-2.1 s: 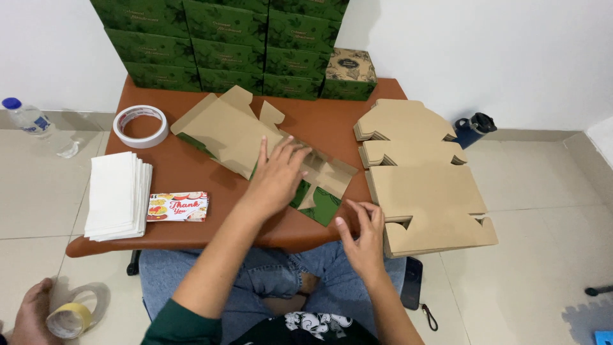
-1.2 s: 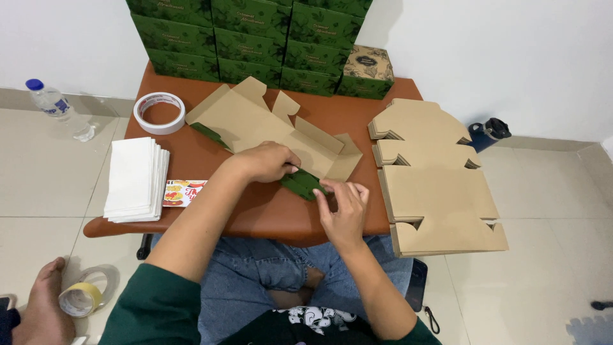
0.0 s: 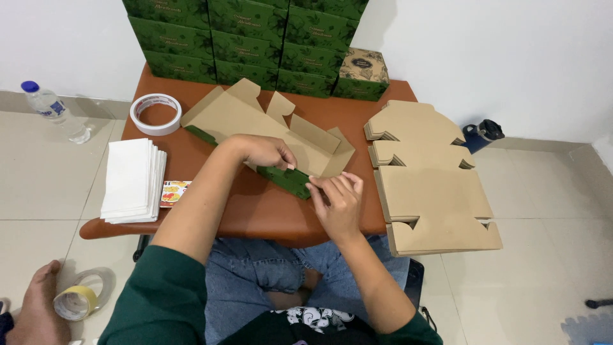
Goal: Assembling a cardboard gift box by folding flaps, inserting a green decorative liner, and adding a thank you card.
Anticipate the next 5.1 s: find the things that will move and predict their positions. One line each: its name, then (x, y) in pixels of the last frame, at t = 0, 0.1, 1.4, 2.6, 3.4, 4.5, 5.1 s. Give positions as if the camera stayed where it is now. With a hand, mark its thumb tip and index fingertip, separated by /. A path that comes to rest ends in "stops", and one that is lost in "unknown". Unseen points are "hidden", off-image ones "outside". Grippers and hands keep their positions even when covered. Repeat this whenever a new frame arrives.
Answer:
green and kraft cardboard gift box: (270, 137) (270, 136) (302, 160) (300, 157) (307, 152) (300, 150) (299, 148)
left hand: (287, 167)/(293, 173) (287, 167)/(294, 174) (279, 187)/(287, 194) (293, 215)/(293, 213) (309, 194)/(302, 186) (307, 193)/(300, 196) (308, 195)/(304, 196)
right hand: (308, 184)/(310, 182) (311, 184)/(313, 182) (378, 200)/(369, 197) (309, 191)/(313, 194) (326, 183)/(315, 181) (327, 181)/(320, 181) (318, 190)/(313, 193)

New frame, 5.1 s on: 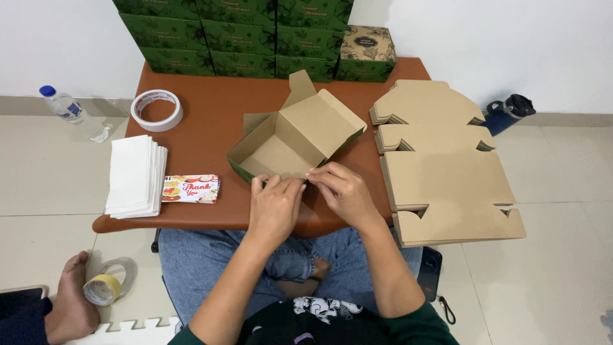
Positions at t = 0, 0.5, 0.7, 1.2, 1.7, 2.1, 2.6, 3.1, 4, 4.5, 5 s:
left hand: (305, 185)/(302, 187) (272, 196)/(274, 196) (299, 200)/(299, 196) (259, 178)/(273, 171) (279, 167)/(275, 172) (278, 170)/(276, 171) (277, 167)/(275, 168) (288, 176)/(288, 179) (303, 205)/(296, 188) (266, 200)/(260, 171) (185, 207)/(182, 178)
right hand: (316, 180)/(310, 183) (311, 187)/(305, 180) (320, 199)/(316, 196) (300, 197)/(301, 180) (307, 188)/(302, 181) (304, 192)/(300, 187) (304, 190)/(302, 187) (304, 190)/(300, 186) (331, 179)/(323, 176) (321, 185)/(318, 175) (200, 205)/(191, 185)

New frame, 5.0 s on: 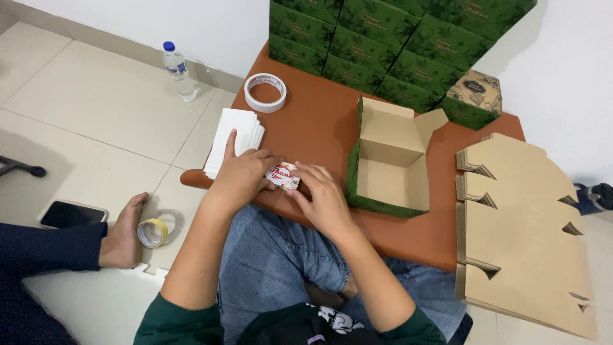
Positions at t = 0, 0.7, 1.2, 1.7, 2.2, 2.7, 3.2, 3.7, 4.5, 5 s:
green and kraft cardboard gift box: (390, 161) (390, 161) (390, 161) (390, 161) (390, 161) (390, 161) (390, 161) (408, 162) (407, 192) (410, 190)
thank you card: (282, 175) (278, 175) (315, 181) (397, 174) (384, 182) (386, 186) (386, 186) (386, 186) (386, 186) hidden
left hand: (270, 189)/(276, 162) (265, 170)/(271, 167) (299, 176)/(299, 151) (374, 167)/(376, 143) (363, 169)/(372, 161) (392, 163)/(388, 153) (353, 89)/(351, 108) (385, 101)/(376, 92) (367, 189)/(390, 152) (383, 198)/(388, 171)
right hand: (291, 193)/(290, 173) (299, 172)/(296, 166) (339, 198)/(340, 192) (419, 183)/(422, 171) (399, 178)/(398, 179) (411, 165)/(413, 167) (460, 130)/(444, 132) (478, 120)/(446, 125) (431, 200)/(439, 170) (433, 209)/(435, 185)

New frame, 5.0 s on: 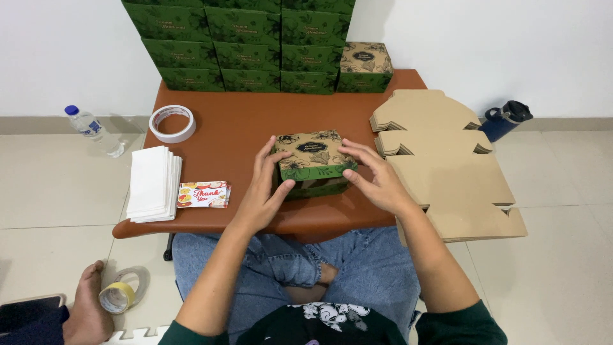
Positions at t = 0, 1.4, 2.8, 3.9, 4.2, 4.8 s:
green and kraft cardboard gift box: (312, 163) (311, 160) (413, 69) (391, 27) (392, 28) (380, 50)
left hand: (292, 179)/(290, 153) (294, 183)/(300, 164) (363, 102)/(357, 80) (355, 78)/(363, 42) (335, 90)/(338, 86) (335, 94)/(337, 86)
right hand: (343, 172)/(338, 150) (343, 181)/(338, 167) (423, 106)/(431, 78) (393, 71)/(401, 35) (394, 71)/(414, 32) (392, 78)/(414, 41)

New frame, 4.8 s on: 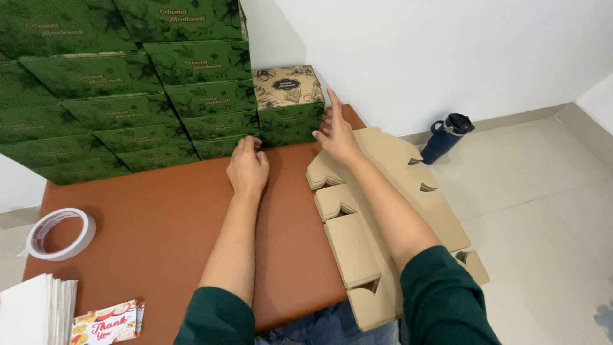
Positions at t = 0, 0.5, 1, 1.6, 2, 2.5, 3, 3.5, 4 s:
flat green and kraft box blank: (398, 211) (398, 211) (398, 211) (398, 211) (398, 211) (372, 225) (374, 228) (374, 231) (358, 254)
left hand: (257, 155)/(258, 147) (284, 224)/(284, 209) (267, 307)/(260, 274) (358, 325)/(358, 289) (358, 314)/(347, 302) (363, 311)/(351, 291) (358, 295)/(362, 296) (368, 312)/(373, 307) outside
right hand: (315, 131)/(329, 89) (319, 277)/(313, 235) (274, 312)/(272, 277) (447, 291)/(438, 270) (439, 302)/(436, 271) (440, 298)/(434, 272) (423, 295)/(417, 287) (430, 302)/(429, 303) (397, 323)/(378, 312)

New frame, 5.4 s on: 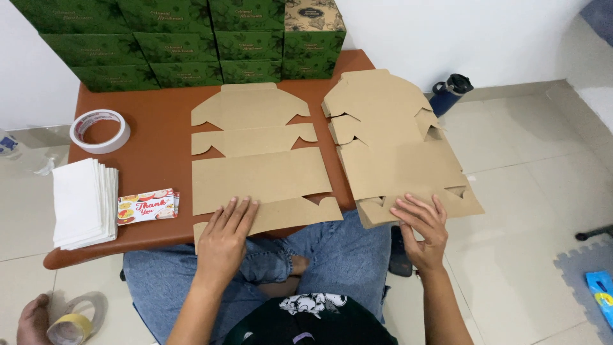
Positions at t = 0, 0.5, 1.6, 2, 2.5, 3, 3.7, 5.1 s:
flat green and kraft box blank: (259, 163) (258, 164) (238, 148) (239, 149) (245, 152) (247, 184) (249, 162) (253, 165)
left hand: (239, 222)/(258, 200) (239, 227)/(256, 204) (226, 197)/(218, 169) (209, 197)/(191, 164) (259, 240)/(229, 178) (186, 252)/(204, 230) (200, 174)/(184, 146) (204, 165)/(186, 144)
right hand: (399, 216)/(390, 211) (400, 215)/(388, 209) (271, 200)/(269, 171) (203, 235)/(194, 192) (264, 204)/(274, 169) (319, 232)/(294, 212) (294, 162)/(301, 133) (293, 151)/(306, 133)

